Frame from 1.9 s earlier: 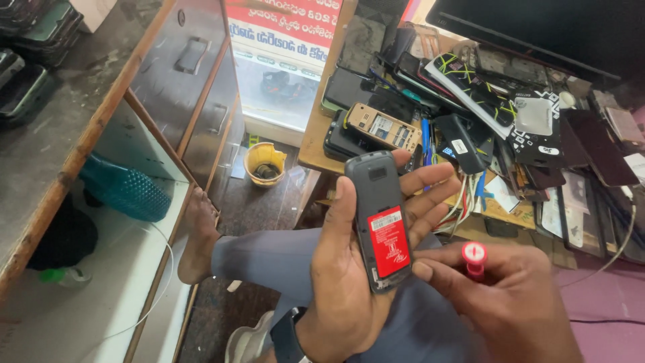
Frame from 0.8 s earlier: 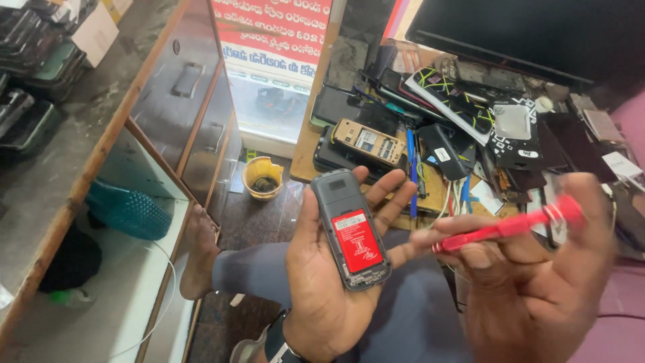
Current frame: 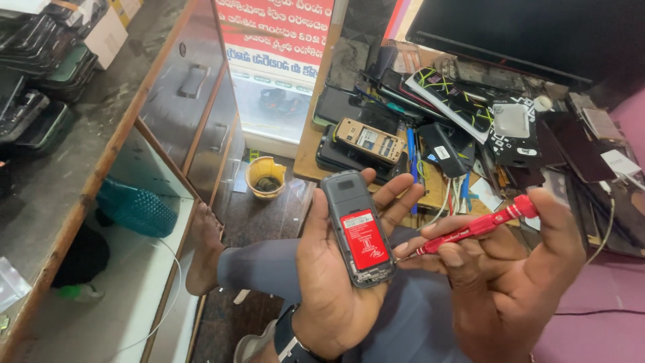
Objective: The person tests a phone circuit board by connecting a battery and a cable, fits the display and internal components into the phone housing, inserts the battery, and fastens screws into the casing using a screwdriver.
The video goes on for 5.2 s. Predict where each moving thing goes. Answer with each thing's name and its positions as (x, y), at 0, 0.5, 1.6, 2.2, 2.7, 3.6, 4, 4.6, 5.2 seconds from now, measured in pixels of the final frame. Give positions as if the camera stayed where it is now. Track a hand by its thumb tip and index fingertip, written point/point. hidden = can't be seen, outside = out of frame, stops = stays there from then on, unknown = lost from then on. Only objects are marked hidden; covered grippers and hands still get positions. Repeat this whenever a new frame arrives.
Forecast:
grey keypad phone with red battery: (358, 229) (359, 230) (351, 232) (348, 226) (351, 219) (357, 219) (354, 217) (345, 213) (328, 221)
red screwdriver: (470, 230) (456, 236) (424, 244) (422, 232) (543, 192) (497, 166) (472, 160) (474, 148) (457, 129)
left hand: (313, 189)/(369, 173) (315, 188)/(371, 174) (318, 194)/(369, 189) (316, 192)/(363, 188) (318, 183)/(366, 178) (324, 184)/(375, 178) (317, 182)/(371, 172) (308, 179)/(362, 167) (288, 187)/(337, 170)
right hand: (456, 241)/(535, 190) (429, 249)/(496, 194) (390, 258)/(461, 214) (393, 252)/(456, 210) (516, 206)/(522, 173) (492, 166)/(490, 160) (476, 165)/(479, 165) (463, 156)/(462, 151) (439, 135)/(437, 136)

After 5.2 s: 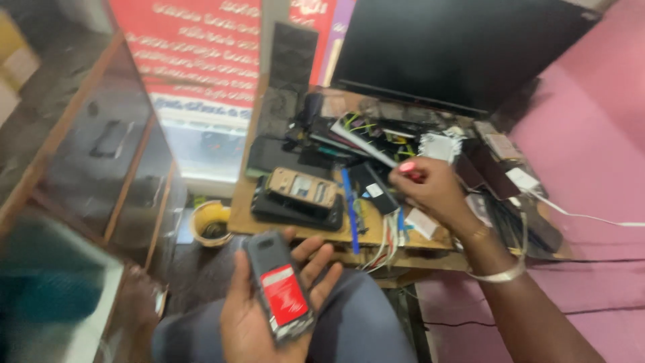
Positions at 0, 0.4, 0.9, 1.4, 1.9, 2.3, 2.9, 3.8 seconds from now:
grey keypad phone with red battery: (279, 286) (289, 288) (295, 287) (294, 292) (304, 298) (306, 298) (304, 300) (307, 311)
red screwdriver: (409, 171) (351, 347) (343, 357) (340, 335) (374, 314) (369, 315) (346, 319) (351, 346)
left hand: (234, 252)/(288, 228) (243, 254)/(297, 234) (252, 256)/(301, 238) (251, 259)/(299, 242) (257, 264)/(310, 247) (262, 264)/(313, 250) (266, 266)/(311, 260) (270, 271)/(315, 266)
right hand: (393, 178)/(392, 178) (317, 347)/(320, 336) (317, 346)/(314, 328) (344, 347)/(326, 323) (365, 326)/(427, 269) (355, 330)/(417, 286) (337, 349)/(382, 286) (330, 355)/(384, 313)

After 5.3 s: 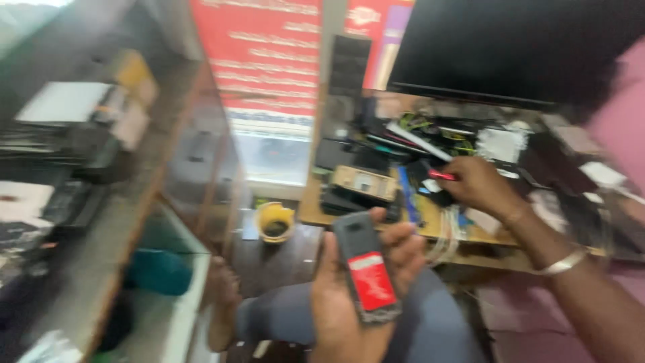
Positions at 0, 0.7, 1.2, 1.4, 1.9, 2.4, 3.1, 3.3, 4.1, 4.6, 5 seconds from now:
grey keypad phone with red battery: (366, 268) (376, 268) (390, 280) (395, 281) (393, 279) (382, 277) (390, 287) (390, 287) (396, 286) (389, 291) (397, 290)
red screwdriver: (441, 175) (508, 196) (461, 283) (464, 277) (453, 276) (474, 284) (478, 240) (478, 242) (459, 246) (444, 254) (446, 258)
left hand: (323, 233)/(378, 210) (334, 229)/(393, 209) (348, 241)/(410, 219) (353, 243)/(415, 222) (354, 242)/(409, 223) (341, 243)/(393, 225) (348, 246)/(402, 232) (347, 245)/(403, 231) (356, 249)/(408, 236) (354, 257)/(403, 245) (360, 245)/(411, 234)
right hand: (438, 180)/(446, 181) (480, 202)/(485, 202) (428, 289)/(428, 281) (426, 283)/(426, 272) (422, 279)/(419, 262) (473, 274)/(457, 274) (464, 255)/(531, 201) (465, 255)/(532, 201) (429, 257)/(477, 214) (427, 275)/(468, 227) (419, 274)/(471, 229)

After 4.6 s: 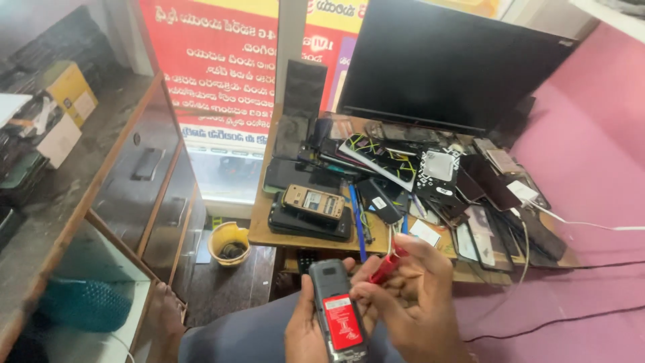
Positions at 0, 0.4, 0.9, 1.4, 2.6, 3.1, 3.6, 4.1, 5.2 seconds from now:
grey keypad phone with red battery: (337, 311) (342, 309) (343, 311) (323, 292) (349, 313) (346, 310) (352, 309) (360, 319) (334, 301)
red screwdriver: (383, 269) (384, 273) (393, 280) (397, 220) (403, 331) (398, 360) outside (416, 342) (396, 336)
black phone back cover with white sticker: (378, 201) (378, 201) (378, 201) (378, 201) (355, 311) (349, 309) (355, 309) (363, 316) (336, 300)
left hand: (301, 278)/(349, 262) (305, 266)/(354, 252) (307, 278)/(356, 261) (286, 263)/(319, 242) (358, 293)/(353, 255) (344, 283)/(324, 248) (354, 290)/(333, 251) (368, 302)/(350, 265) (350, 294)/(355, 282)
right hand: (369, 292)/(403, 242) (362, 291)/(406, 244) (369, 294)/(416, 249) (389, 226)/(398, 214) (379, 335)/(378, 316) (384, 343)/(377, 305) (383, 342)/(376, 310) (387, 347)/(380, 321) (383, 338)/(369, 324)

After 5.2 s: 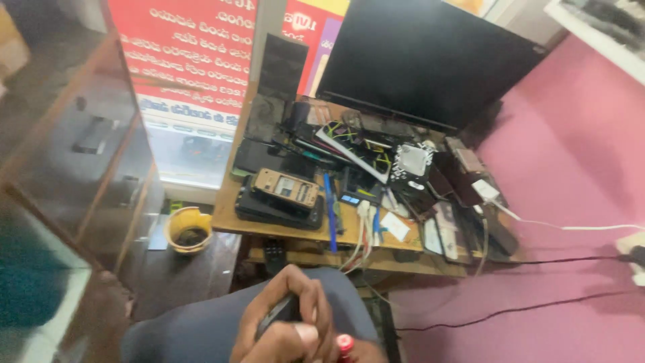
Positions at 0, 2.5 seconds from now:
red screwdriver: (345, 348) (360, 205)
left hand: (300, 321)/(306, 303) outside
right hand: (331, 351)/(317, 334) (365, 247)/(366, 243)

